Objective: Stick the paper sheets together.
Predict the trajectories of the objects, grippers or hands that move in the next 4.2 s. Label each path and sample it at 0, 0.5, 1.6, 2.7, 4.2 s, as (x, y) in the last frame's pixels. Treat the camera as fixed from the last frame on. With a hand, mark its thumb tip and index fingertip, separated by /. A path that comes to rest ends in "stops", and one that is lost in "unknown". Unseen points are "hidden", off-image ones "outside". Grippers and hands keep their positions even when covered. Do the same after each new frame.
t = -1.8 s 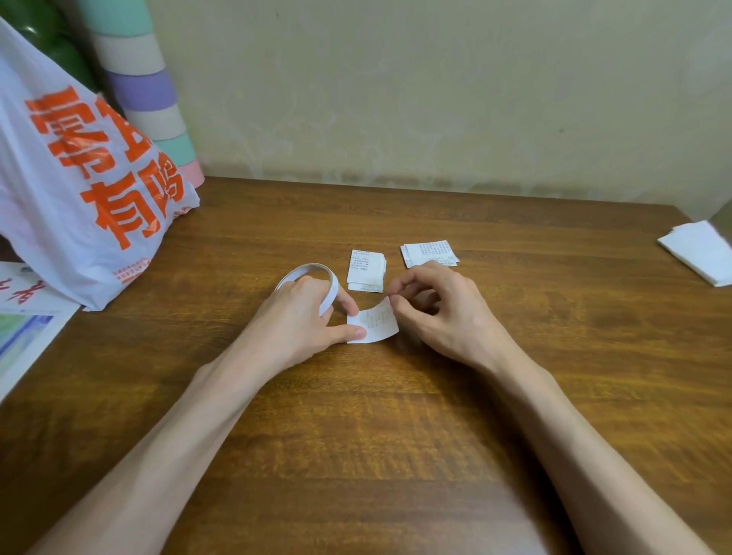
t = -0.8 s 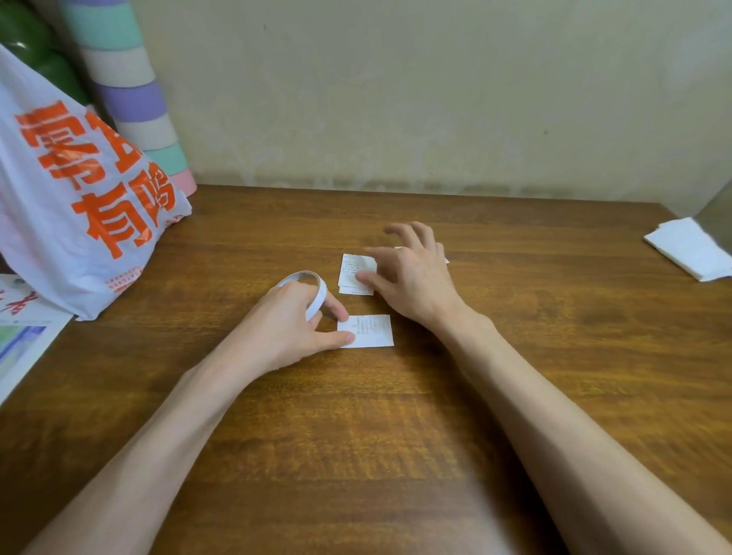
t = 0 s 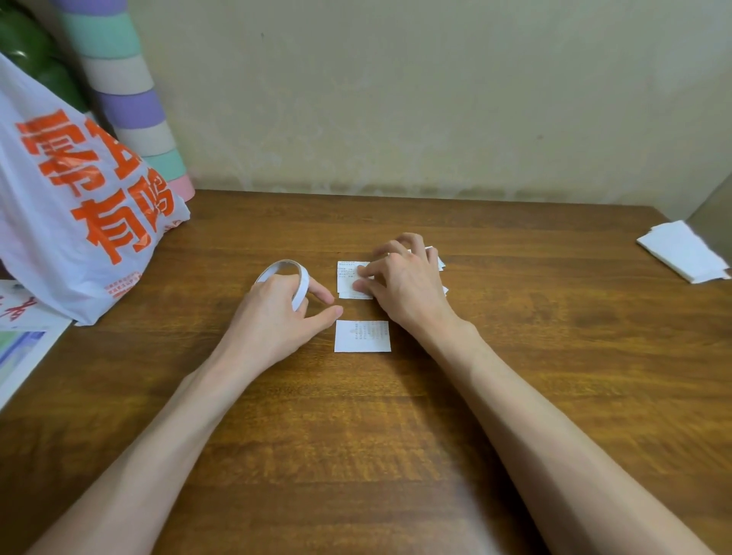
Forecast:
white double-sided tape roll: (282, 285) (276, 276) (272, 273) (291, 282) (302, 296)
small printed paper slip: (356, 278) (355, 278) (351, 274) (366, 324) (362, 335)
left hand: (341, 303)/(331, 297) (331, 264)/(320, 262) (317, 267)/(308, 250) (335, 296)/(332, 289) (349, 329)/(347, 306)
right hand: (356, 278)/(362, 270) (348, 278)/(343, 266) (360, 267)/(362, 265) (375, 306)/(380, 311) (369, 315)/(368, 319)

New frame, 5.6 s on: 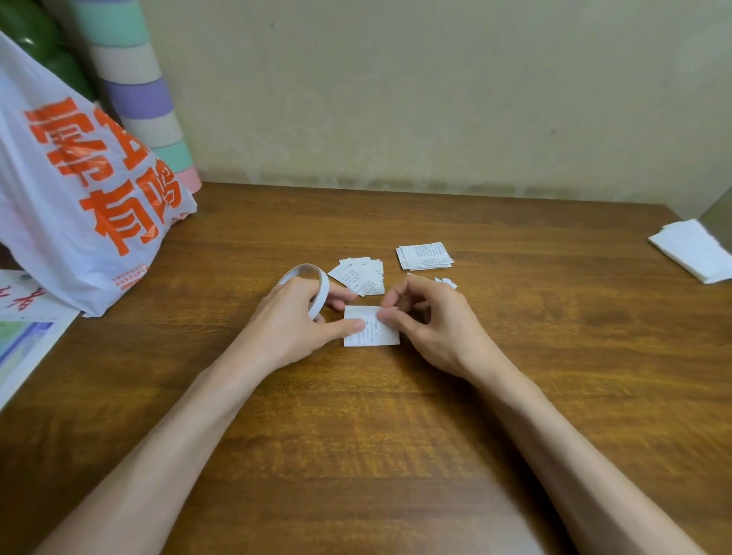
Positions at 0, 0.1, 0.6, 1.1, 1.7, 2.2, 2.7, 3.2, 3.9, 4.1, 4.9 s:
white double-sided tape roll: (304, 289) (316, 287) (324, 281) (326, 284) (328, 283) (310, 274) (320, 279) (319, 278) (325, 280) (328, 285) (323, 282)
small printed paper slip: (372, 328) (367, 314) (374, 292) (377, 292) (382, 291) (389, 283) (379, 287) (371, 291) (375, 288) (380, 286) (371, 285)
small printed paper slip: (372, 325) (367, 312) (374, 291) (377, 291) (382, 290) (389, 281) (379, 286) (370, 290) (375, 287) (380, 286) (371, 284)
left hand: (364, 318)/(358, 297) (365, 301)/(358, 299) (367, 279)/(368, 284) (374, 278)/(373, 275) (370, 277)/(371, 290) (352, 262)/(356, 273) (369, 270)/(369, 268) (365, 276)/(358, 283) (368, 277)/(368, 279) (375, 280)/(376, 276) (367, 277)/(369, 275)
right hand: (383, 312)/(390, 314) (382, 303)/(387, 302) (381, 287)/(377, 293) (388, 281)/(385, 293) (385, 284)/(380, 286) (398, 279)/(393, 284) (388, 283)/(381, 283) (377, 291)/(376, 296) (388, 285)/(386, 297) (390, 282)/(393, 299) (386, 290)/(387, 291)

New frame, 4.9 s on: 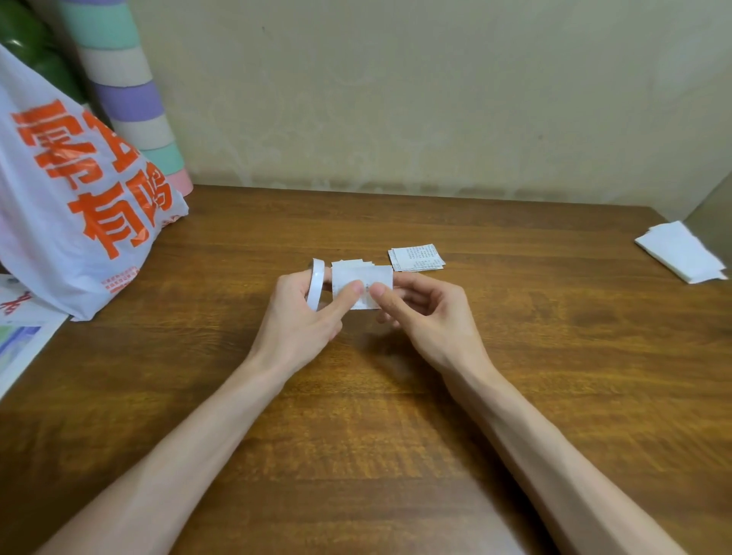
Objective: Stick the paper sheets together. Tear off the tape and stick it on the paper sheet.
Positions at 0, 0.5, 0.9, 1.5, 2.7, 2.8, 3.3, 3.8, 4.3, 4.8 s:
white double-sided tape roll: (315, 284) (314, 270) (337, 269) (333, 260) (337, 286) (336, 286) (336, 293) (345, 279) (330, 282) (276, 268)
small printed paper slip: (363, 287) (398, 263) (416, 253) hidden hidden hidden hidden hidden hidden hidden
small printed paper slip: (363, 286) (399, 262) (417, 252) hidden hidden hidden (413, 253) stops
small piece of adhesive tape: hidden hidden hidden hidden hidden hidden hidden (365, 239) (375, 251) (360, 268)
left hand: (358, 279)/(361, 277) (331, 267)/(358, 285) (360, 271)/(372, 314) (361, 279)/(382, 281) (354, 285)/(361, 306) (354, 282)/(363, 304) (352, 291)/(359, 312) (334, 250)/(350, 287) (375, 286)/(388, 317) (351, 268)/(349, 266)
right hand: (377, 291)/(379, 293) (418, 265)/(423, 258) (434, 251)/(443, 247) (364, 263)/(357, 245) (363, 296)/(368, 278) (360, 298)/(367, 259) (361, 299)/(364, 297) (373, 264)/(371, 248) (385, 263)/(378, 258) (369, 279)/(361, 274)

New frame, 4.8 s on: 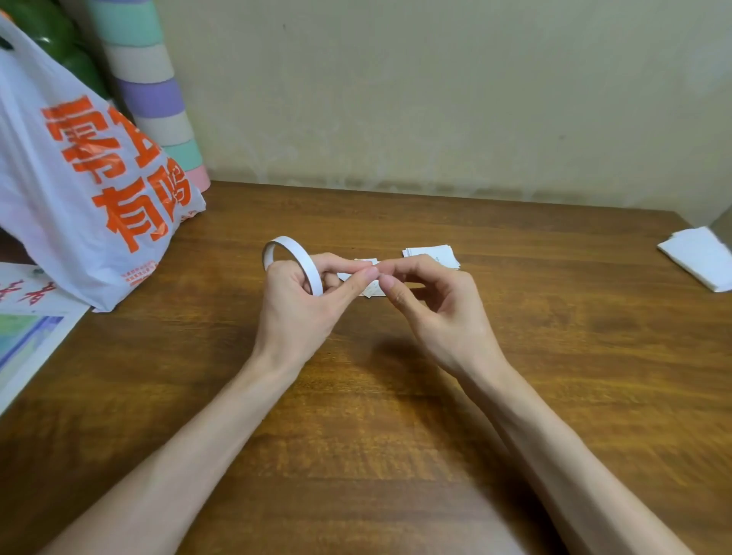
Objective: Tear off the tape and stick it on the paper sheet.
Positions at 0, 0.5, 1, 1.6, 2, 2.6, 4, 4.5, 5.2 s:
white double-sided tape roll: (293, 266) (282, 261) (308, 271) (317, 275) stops
small piece of adhesive tape: (376, 268) (367, 263) (379, 269) (390, 266) (390, 265) (390, 263) (391, 272) (390, 268) (391, 264)
left hand: (368, 267)/(365, 265) (356, 257)/(351, 263) (368, 272)/(377, 272) (363, 284)/(387, 270) (363, 284)/(387, 270) (365, 285)/(389, 270) (362, 286)/(387, 274) (361, 286)/(387, 271) (374, 277)/(387, 268)
right hand: (385, 279)/(377, 273) (358, 300)/(371, 247) (388, 279)/(391, 282) (394, 279)/(394, 274) (396, 278)/(394, 275) (398, 277)/(393, 272) (396, 284)/(395, 283) (396, 282)/(392, 279) (400, 272)/(398, 277)

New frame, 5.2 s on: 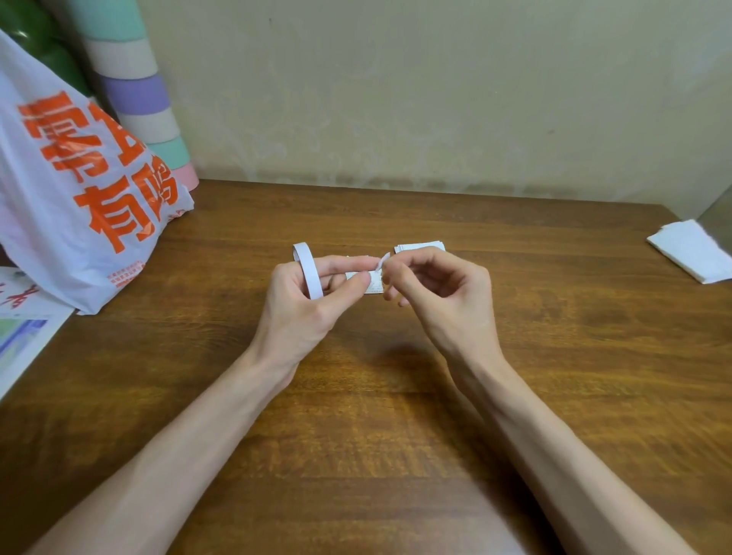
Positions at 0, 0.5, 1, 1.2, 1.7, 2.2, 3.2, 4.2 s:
left hand: (365, 274)/(378, 265) (367, 277)/(383, 261) (373, 269)/(377, 263) (360, 260)/(365, 263) (358, 283)/(380, 261) (358, 288)/(384, 264) (359, 281)/(380, 262) (362, 287)/(388, 265)
right hand: (391, 268)/(390, 274) (384, 271)/(390, 272) (384, 275)/(383, 275) (377, 282)/(378, 279) (389, 270)/(395, 267) (394, 270)/(392, 267) stops

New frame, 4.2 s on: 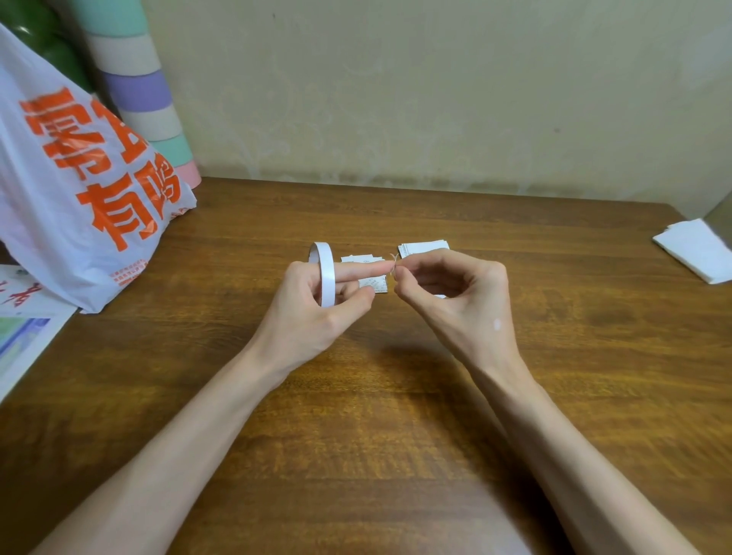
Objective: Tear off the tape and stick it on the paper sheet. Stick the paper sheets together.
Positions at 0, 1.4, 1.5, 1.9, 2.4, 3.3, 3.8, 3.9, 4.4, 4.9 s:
white double-sided tape roll: (323, 274) (322, 273) (313, 270) (306, 271) (308, 272) (289, 266) (281, 265) (281, 265) (297, 268) (315, 272)
small printed paper slip: (367, 278) (367, 278) (367, 278) (367, 278) (367, 278) (367, 278) (357, 280) (365, 291) (377, 326) (376, 325)
small piece of adhesive tape: (395, 262) (391, 259) (387, 258) (374, 253) (375, 257) (353, 248) (333, 227) (333, 230) (361, 252) (376, 275)
small white tape backing scrap: hidden (401, 263) (402, 262) (410, 265) (446, 285) hidden hidden hidden hidden hidden
left hand: (367, 287)/(393, 264) (369, 281)/(395, 263) (360, 276)/(383, 258) (352, 276)/(372, 257) (353, 280)/(373, 264) (333, 268)/(352, 251) (337, 258)/(334, 227) (336, 257)/(334, 229) (345, 267)/(358, 255) (357, 281)/(374, 279)
right hand: (399, 274)/(400, 272) (411, 274)/(412, 279) (415, 274)/(417, 277) (421, 275)/(425, 282) (459, 286)/(465, 284) (362, 279)/(366, 259) (362, 291)/(361, 269) (371, 306)/(372, 269) (386, 313)/(393, 316) (391, 301)/(366, 273)

